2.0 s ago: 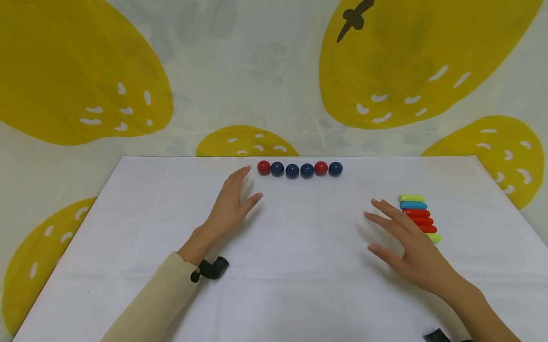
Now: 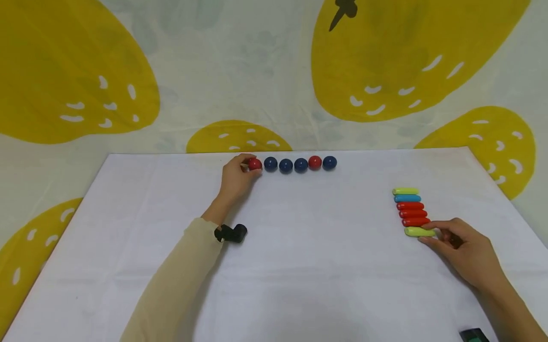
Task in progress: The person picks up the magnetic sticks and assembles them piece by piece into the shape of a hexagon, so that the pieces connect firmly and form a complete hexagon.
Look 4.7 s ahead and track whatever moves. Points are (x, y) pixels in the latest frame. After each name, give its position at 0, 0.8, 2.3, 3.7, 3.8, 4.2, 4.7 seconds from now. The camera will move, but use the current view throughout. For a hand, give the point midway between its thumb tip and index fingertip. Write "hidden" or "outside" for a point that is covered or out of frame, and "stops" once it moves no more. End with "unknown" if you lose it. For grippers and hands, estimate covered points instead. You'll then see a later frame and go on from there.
red magnetic ball: (254, 165) (257, 198) (277, 220) (267, 224) (267, 223) (268, 227) (269, 231)
yellow-green magnetic stick: (420, 232) (419, 225) (301, 216) (288, 222) stops
left hand: (263, 164) (265, 198) (287, 222) (289, 225) (288, 224) (291, 225) (293, 225)
right hand: (432, 234) (433, 228) (309, 218) (299, 225) (299, 225) (301, 220) (302, 220)

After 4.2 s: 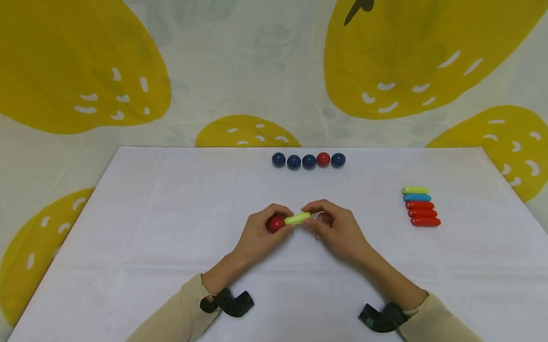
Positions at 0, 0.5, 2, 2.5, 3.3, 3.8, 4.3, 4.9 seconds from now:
red magnetic ball: (277, 224) (277, 228) (277, 233) (275, 232) (275, 231) (274, 230) (274, 231) (276, 235)
dark blue magnetic ball: (338, 160) (338, 160) (340, 161) (344, 167) (330, 193) (318, 204) (314, 209) (311, 212)
right hand: (309, 217) (310, 218) (347, 157) (351, 163) (337, 193) (325, 206) (320, 211) (318, 211)

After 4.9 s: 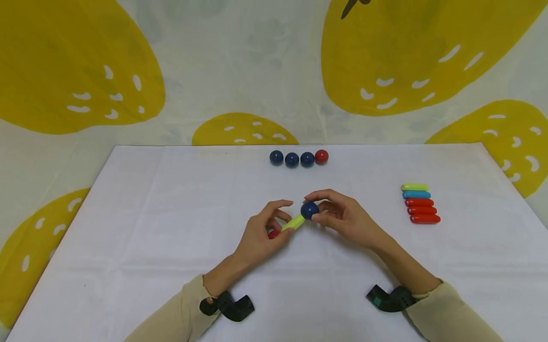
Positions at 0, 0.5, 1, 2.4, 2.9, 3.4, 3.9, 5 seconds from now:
red magnetic ball: (274, 235) (278, 254) (278, 255) stops
yellow-green magnetic stick: (294, 224) (291, 233) (291, 235) (281, 238) stops
dark blue magnetic ball: (309, 211) (301, 214) (301, 215) (286, 212) stops
right hand: (316, 210) (310, 214) (309, 216) (327, 198) (394, 172) (426, 172) (425, 180) (428, 177)

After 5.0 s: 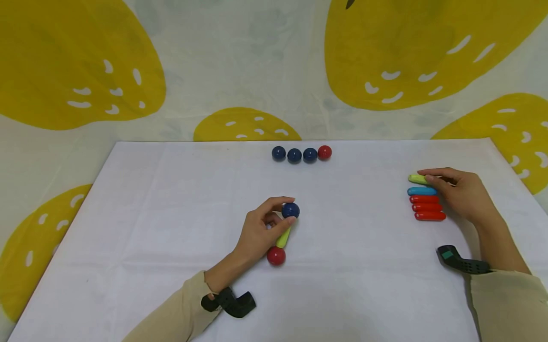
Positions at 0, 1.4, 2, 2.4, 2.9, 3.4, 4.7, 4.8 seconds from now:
red magnetic ball: (277, 256) (275, 256) (276, 256) (276, 256) (276, 256) (276, 256) (295, 266) (293, 269)
dark blue magnetic ball: (290, 211) (290, 211) (290, 212) (290, 211) (290, 211) (289, 210) (270, 221) (269, 222)
yellow-green magnetic stick: (420, 180) (355, 176) (322, 195) (313, 201) (309, 203) (310, 204) (283, 203) (282, 203)
left hand: (299, 212) (299, 212) (299, 212) (299, 212) (299, 212) (298, 211) (288, 206) (288, 206)
right hand: (433, 174) (363, 174) (328, 192) (319, 198) (317, 201) (317, 204) (299, 191) (305, 184)

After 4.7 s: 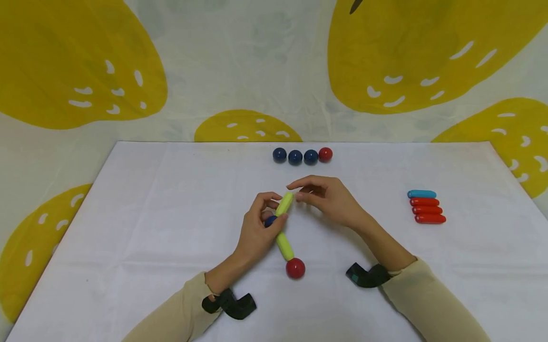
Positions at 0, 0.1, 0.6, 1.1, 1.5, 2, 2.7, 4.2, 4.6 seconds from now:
red magnetic ball: (295, 268) (294, 271) (294, 272) (294, 273) (294, 273) (294, 273) (293, 272) (293, 271) (312, 276)
yellow-green magnetic stick: (284, 246) (283, 248) (283, 249) (283, 249) (284, 250) (284, 250) (284, 249) (283, 248) (295, 256)
dark blue magnetic ball: (271, 222) (270, 223) (271, 224) (271, 224) (271, 224) (272, 224) (271, 224) (271, 224) (280, 237)
red magnetic ball: (325, 155) (325, 155) (325, 155) (326, 155) (326, 158) (328, 157) (330, 150) (297, 189) (290, 193)
right hand: (300, 193) (306, 185) (335, 151) (332, 153) (332, 156) (335, 155) (337, 146) (306, 188) (299, 191)

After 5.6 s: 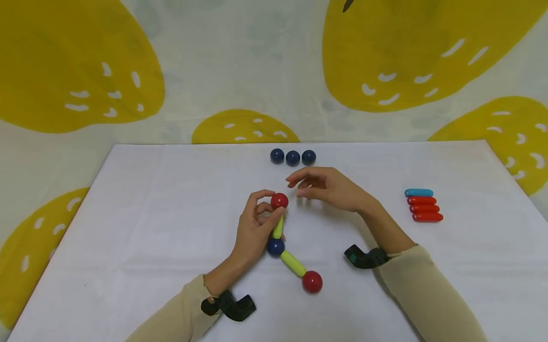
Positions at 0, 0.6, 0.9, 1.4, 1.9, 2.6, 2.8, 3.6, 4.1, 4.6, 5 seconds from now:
light blue magnetic stick: (419, 193) (419, 193) (419, 193) (419, 193) (419, 193) (418, 191) (416, 190) (416, 187) (408, 177) (361, 177) (329, 182)
right hand: (300, 189) (384, 172) (416, 173) (428, 178) (430, 184) (428, 186) (427, 186) (425, 185) (416, 175) (368, 175) (336, 181)

